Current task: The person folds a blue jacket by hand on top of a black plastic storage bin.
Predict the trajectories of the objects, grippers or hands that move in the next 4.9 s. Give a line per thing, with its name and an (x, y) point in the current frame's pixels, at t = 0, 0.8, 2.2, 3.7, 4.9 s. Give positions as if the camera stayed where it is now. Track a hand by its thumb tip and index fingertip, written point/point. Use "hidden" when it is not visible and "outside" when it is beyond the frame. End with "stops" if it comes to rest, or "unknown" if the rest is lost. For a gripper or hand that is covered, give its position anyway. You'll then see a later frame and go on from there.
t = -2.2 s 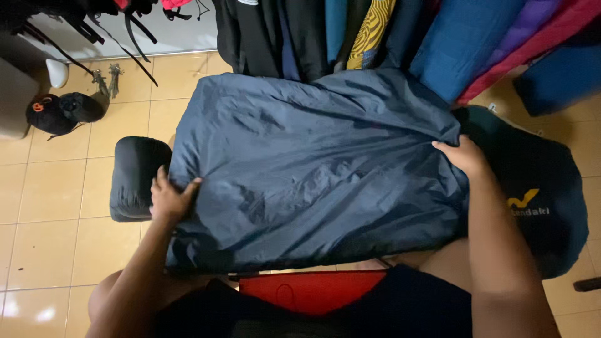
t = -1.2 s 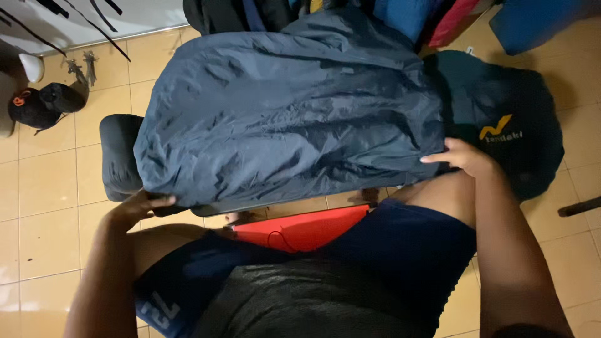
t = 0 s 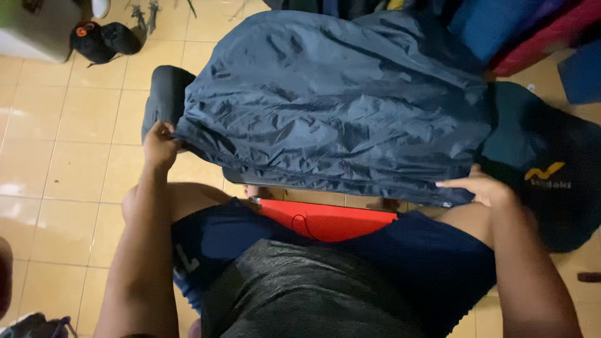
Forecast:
blue nylon jacket: (336, 108) (343, 93) (340, 101) (338, 112) (332, 114)
left hand: (175, 139)/(173, 134) (173, 144)/(178, 138) (206, 159)/(215, 144) (207, 174)/(213, 162) (228, 63)/(206, 57)
right hand: (437, 181)/(471, 165) (464, 139)/(484, 131) (455, 180)/(455, 164) (452, 197)/(444, 170) (461, 63)/(492, 78)

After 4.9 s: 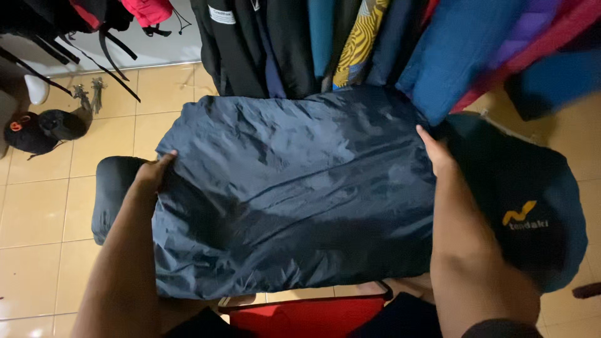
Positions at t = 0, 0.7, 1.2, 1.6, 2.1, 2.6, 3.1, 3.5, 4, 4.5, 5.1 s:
blue nylon jacket: (296, 192) (301, 210) (295, 204) (289, 202) (288, 190) (294, 196) (291, 198) (299, 207) (294, 211) (291, 209) (279, 210)
left hand: (176, 156)/(151, 153) (160, 253)/(144, 254) (183, 157)/(176, 147) (166, 150)/(159, 134) (166, 121)/(145, 102) (202, 161)/(191, 141) (177, 202)/(164, 203) (224, 267)/(241, 239) (223, 269)/(201, 228) (189, 254)/(175, 232) (189, 258)/(162, 221)
right hand: (415, 126)/(447, 132) (432, 205)/(449, 199) (404, 126)/(415, 127) (399, 115)/(415, 96) (408, 104)/(426, 86) (385, 129)/(402, 115) (401, 158)/(417, 144) (272, 154)/(263, 124) (237, 182)/(245, 155) (212, 120)/(238, 115) (204, 121)/(193, 76)

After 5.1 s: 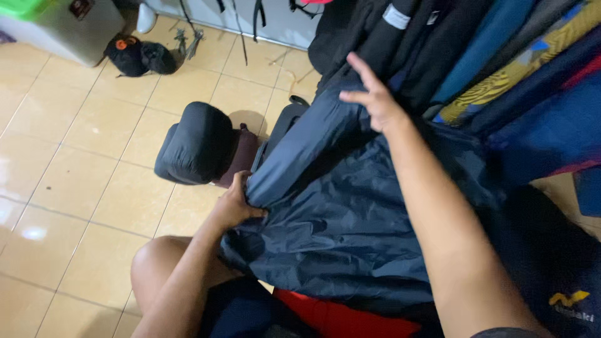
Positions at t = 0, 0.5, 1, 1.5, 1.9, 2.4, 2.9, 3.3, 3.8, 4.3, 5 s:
blue nylon jacket: (371, 205) (353, 194) (360, 199) (366, 198) (366, 200) (371, 202) (361, 199) (354, 204) (369, 205) (373, 204) (371, 192)
left hand: (266, 216)/(252, 174) (247, 185)/(223, 167) (253, 182)/(233, 165) (267, 135)/(255, 133) (253, 157)/(231, 171) (258, 118)/(255, 122) (323, 134)/(325, 110) (345, 108)/(325, 110) (281, 93)/(263, 105) (248, 158)/(260, 157) (209, 213)/(226, 188)
right hand: (340, 100)/(345, 58) (322, 54)/(340, 12) (475, 182)/(499, 173) (512, 171)/(523, 174) (502, 194)/(508, 211) (500, 194)/(506, 193) (440, 146)/(447, 137) (433, 126)/(434, 136) (502, 166)/(503, 179) (513, 232)/(515, 227) (517, 252)/(515, 256)

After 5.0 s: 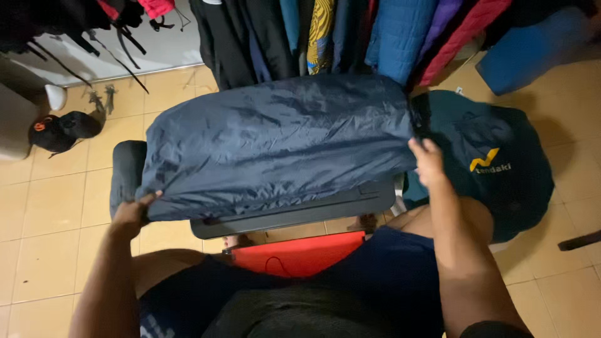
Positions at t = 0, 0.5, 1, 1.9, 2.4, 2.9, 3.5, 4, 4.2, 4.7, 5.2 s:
blue nylon jacket: (280, 147) (283, 160) (286, 162) (284, 157) (289, 157) (287, 159) (287, 153) (279, 147) (286, 153) (286, 144) (287, 145)
left hand: (158, 228)/(164, 201) (170, 222)/(157, 223) (173, 218)/(164, 221) (164, 209)/(158, 214) (170, 223)/(151, 222) (175, 232)/(157, 205) (180, 227)/(179, 214) (134, 220)/(152, 207) (138, 244)/(153, 236) (129, 219)/(147, 213) (157, 184)/(156, 201)
right hand: (408, 140)/(413, 146) (406, 174)/(415, 180) (385, 132)/(400, 133) (397, 135)/(407, 155) (406, 158)/(434, 155) (420, 151)/(422, 161) (401, 199)/(377, 174) (426, 177)/(412, 169) (431, 186)/(412, 175) (432, 156)/(425, 135) (408, 142)/(430, 131)

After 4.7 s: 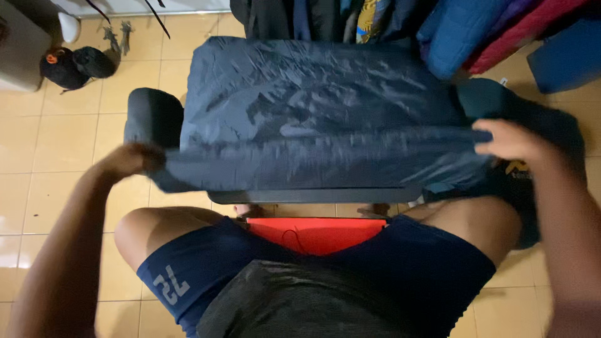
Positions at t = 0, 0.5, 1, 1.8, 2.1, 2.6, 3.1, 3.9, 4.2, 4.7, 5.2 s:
blue nylon jacket: (321, 117) (319, 119) (318, 119) (318, 117) (316, 114) (316, 116) (309, 125) (315, 118) (313, 118) (317, 118) (316, 115)
left hand: (148, 172)/(165, 168) (176, 138)/(173, 155) (166, 145)/(168, 157) (171, 147)/(171, 161) (169, 149)/(169, 159) (169, 144)/(167, 156) (158, 163)/(153, 175) (179, 142)/(172, 154) (183, 146)/(166, 135) (280, 157)/(281, 136) (241, 156)/(230, 130)
right hand: (477, 155)/(473, 130) (455, 135)/(481, 127) (477, 133)/(478, 133) (467, 154)/(465, 133) (442, 103)/(451, 90) (451, 124)/(457, 140) (446, 150)/(447, 171) (439, 129)/(452, 140) (429, 128)/(450, 118) (320, 161)/(324, 136) (384, 155)/(391, 131)

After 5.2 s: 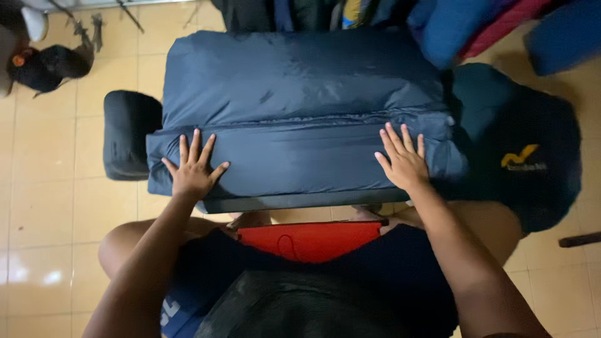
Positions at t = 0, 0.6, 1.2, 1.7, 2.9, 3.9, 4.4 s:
blue nylon jacket: (305, 115) (304, 120) (306, 127) (306, 127) (300, 128) (297, 128) (293, 126)
left hand: (227, 164)/(214, 136) (165, 157)/(155, 178) (197, 164)/(172, 145) (231, 165)/(211, 137) (225, 168)/(208, 159) (184, 73)/(179, 37) (189, 104)/(171, 80)
right hand: (377, 155)/(384, 129) (439, 136)/(442, 150) (413, 139)/(427, 130) (346, 157)/(355, 128) (395, 157)/(412, 145) (384, 55)/(385, 24) (250, 63)/(242, 35)

